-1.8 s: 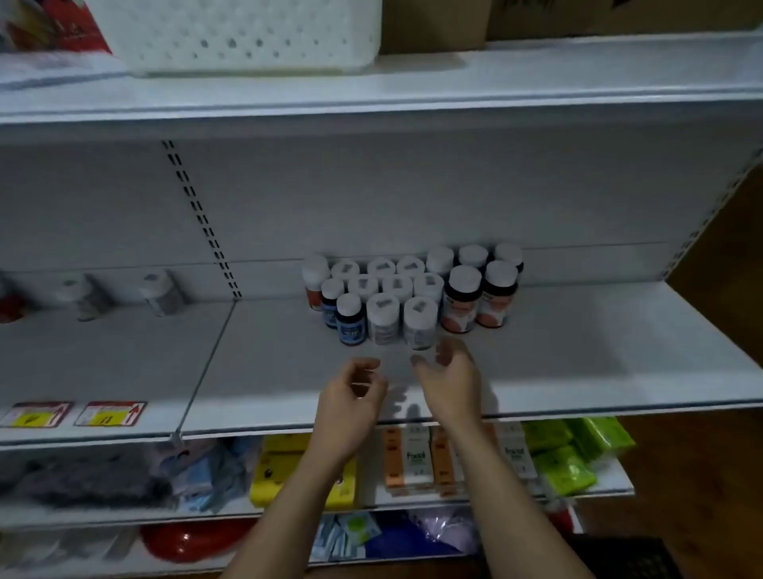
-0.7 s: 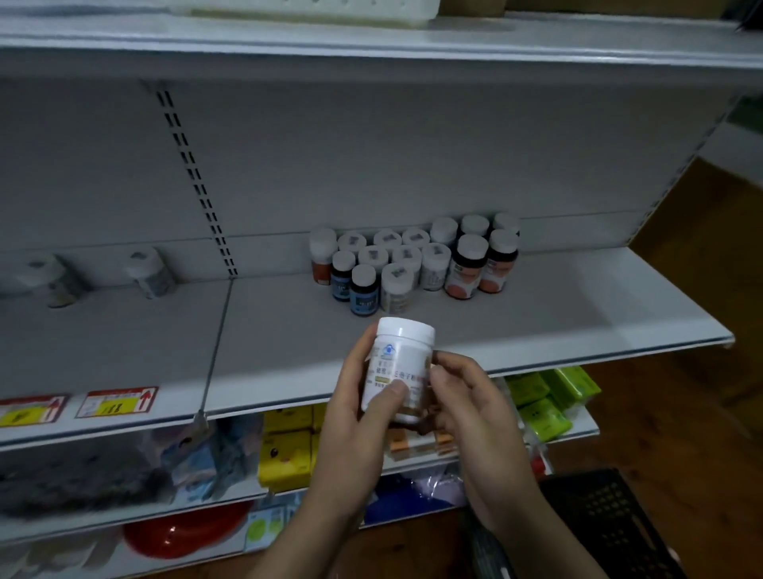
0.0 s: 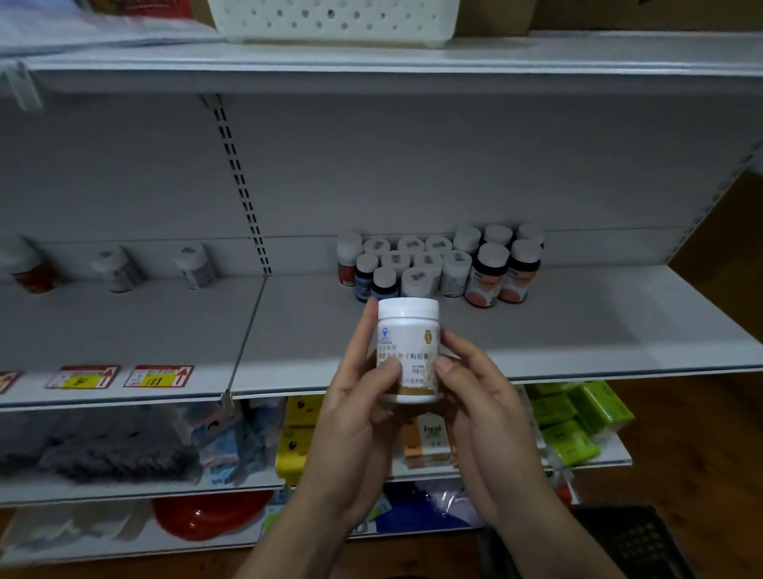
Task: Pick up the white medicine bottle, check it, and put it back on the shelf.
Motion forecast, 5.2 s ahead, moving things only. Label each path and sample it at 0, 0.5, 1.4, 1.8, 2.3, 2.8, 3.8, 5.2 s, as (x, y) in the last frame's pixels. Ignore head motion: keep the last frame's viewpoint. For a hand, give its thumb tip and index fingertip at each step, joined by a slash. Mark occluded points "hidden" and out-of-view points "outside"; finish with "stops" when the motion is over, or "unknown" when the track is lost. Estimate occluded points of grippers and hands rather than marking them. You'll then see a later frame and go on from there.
white medicine bottle: (408, 350) (472, 377) (320, 425) (58, 520) outside (56, 325) (138, 263) (144, 267)
left hand: (416, 370)/(393, 303) (484, 410)/(460, 333) (300, 451)/(322, 397) outside/(36, 510) outside (38, 344)/(35, 324) (68, 294)/(75, 280) (360, 319)/(363, 302)
right hand: (432, 365)/(425, 329) (509, 392)/(482, 360) (359, 453)/(349, 421) (83, 550)/(89, 514) outside (36, 338)/(48, 322) (109, 277)/(128, 274) (399, 294)/(424, 286)

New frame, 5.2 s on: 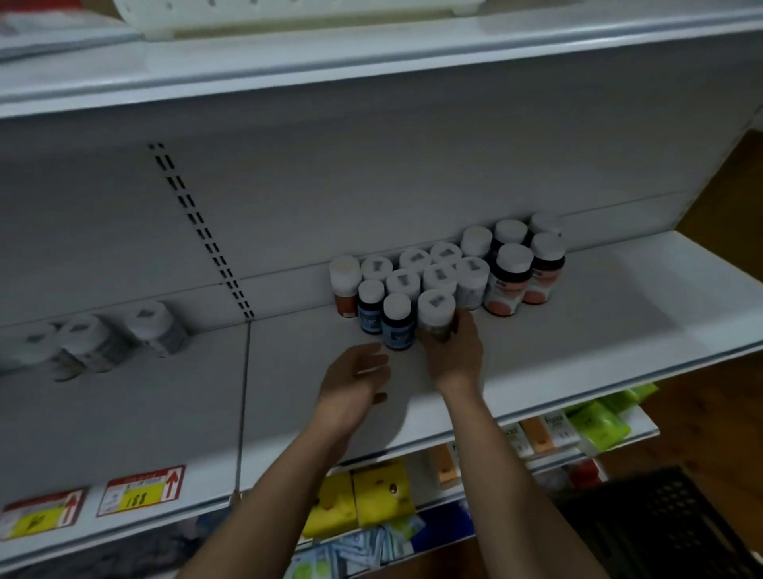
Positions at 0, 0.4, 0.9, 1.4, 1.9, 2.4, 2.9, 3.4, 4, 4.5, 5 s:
white medicine bottle: (435, 315) (428, 401) outside outside outside outside outside outside outside outside (11, 395)
left hand: (384, 369)/(381, 345) (395, 418)/(388, 375) outside unknown
right hand: (418, 323)/(443, 306) (426, 415)/(428, 391) outside unknown

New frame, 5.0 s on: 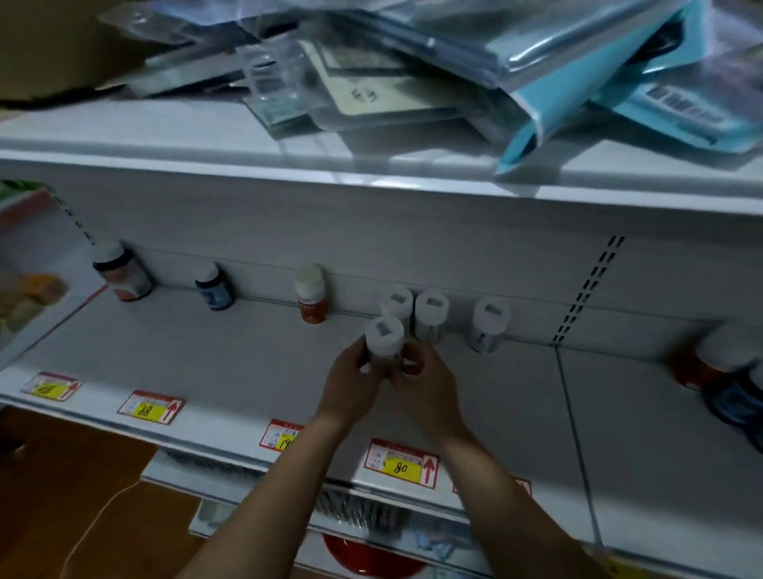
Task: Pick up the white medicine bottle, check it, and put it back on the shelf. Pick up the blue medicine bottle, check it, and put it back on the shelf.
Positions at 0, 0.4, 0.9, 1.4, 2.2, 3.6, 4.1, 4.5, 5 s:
left hand: (386, 364)/(389, 345) (393, 350)/(378, 345) (488, 408)/(485, 375) outside outside unknown
right hand: (390, 361)/(395, 355) (394, 360)/(397, 351) (527, 459)/(552, 429) outside outside unknown

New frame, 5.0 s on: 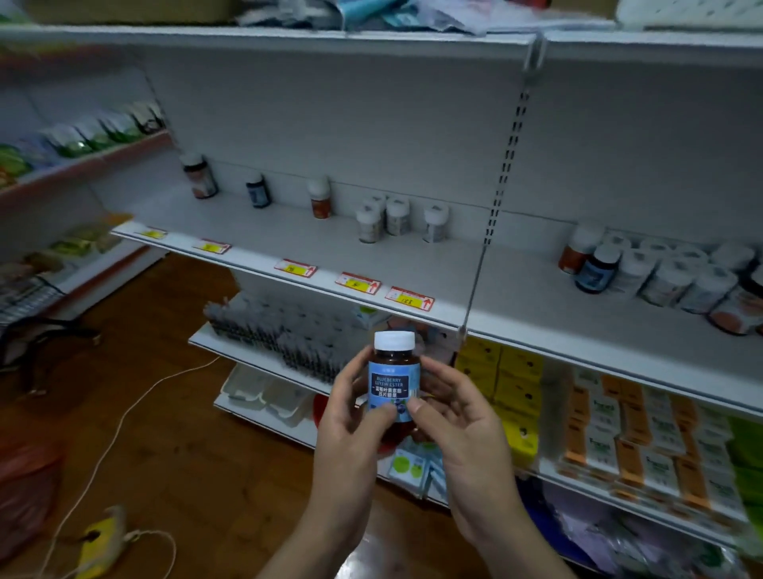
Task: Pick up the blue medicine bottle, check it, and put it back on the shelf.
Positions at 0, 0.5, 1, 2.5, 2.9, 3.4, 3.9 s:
blue medicine bottle: (393, 377) (240, 303) (246, 241) (265, 190) stops
left hand: (394, 399)/(382, 348) (225, 318)/(218, 292) (233, 243)/(232, 229) (245, 199)/(253, 190) (331, 223)/(343, 209) (485, 301)/(497, 276) (573, 273)/(587, 261)
right hand: (407, 403)/(419, 363) (241, 321)/(248, 296) (239, 251)/(251, 235) (256, 190)/(278, 181) (334, 217)/(353, 206) (505, 303)/(536, 298) (594, 271)/(599, 275)

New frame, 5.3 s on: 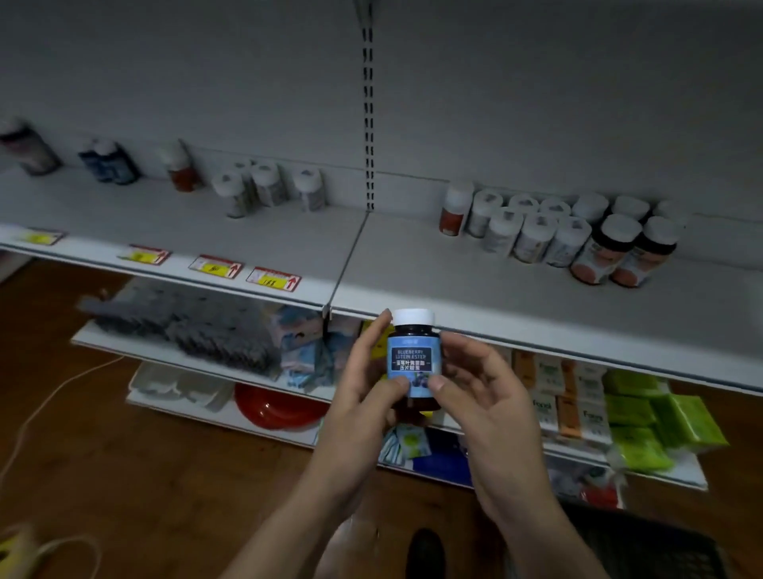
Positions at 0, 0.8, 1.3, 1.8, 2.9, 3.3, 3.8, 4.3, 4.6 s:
blue medicine bottle: (414, 358) (370, 461) (561, 506) (624, 535) (103, 400) (103, 304) (52, 218) (78, 177) (92, 176)
left hand: (408, 379)/(403, 313) outside/(305, 484) outside/(658, 561) outside outside/(20, 397) (47, 322)/(43, 305) (13, 218)/(10, 204) (43, 172)/(58, 179) (55, 174)/(67, 173)
right hand: (428, 381)/(437, 341) outside/(363, 517) outside outside (35, 449)/(47, 391) (55, 319)/(73, 283) (23, 220)/(31, 198) (43, 174)/(31, 156) (49, 173)/(50, 160)

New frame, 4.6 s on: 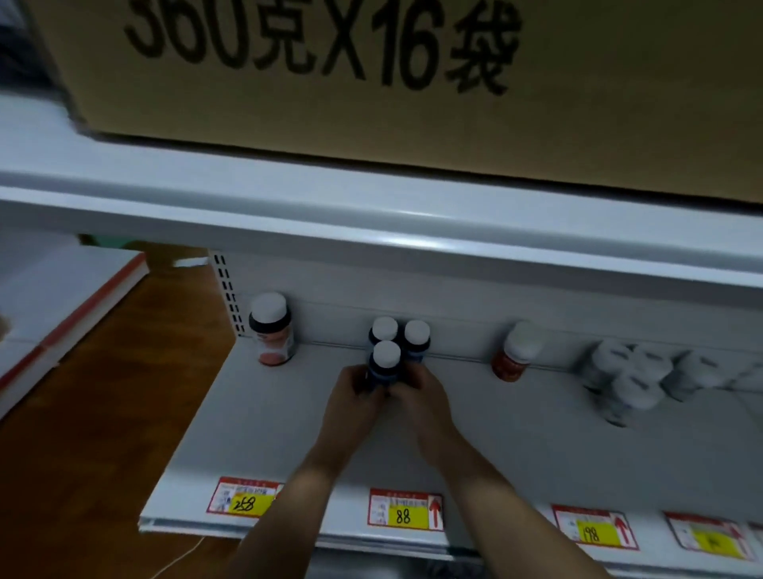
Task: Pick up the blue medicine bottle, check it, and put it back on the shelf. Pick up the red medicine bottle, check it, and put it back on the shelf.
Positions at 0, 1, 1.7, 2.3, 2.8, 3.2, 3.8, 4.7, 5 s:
blue medicine bottle: (384, 365) hidden hidden hidden (415, 374) stops
left hand: (387, 386)/(376, 373) outside outside outside outside outside outside unknown
right hand: (388, 389)/(381, 365) outside outside outside outside outside unknown

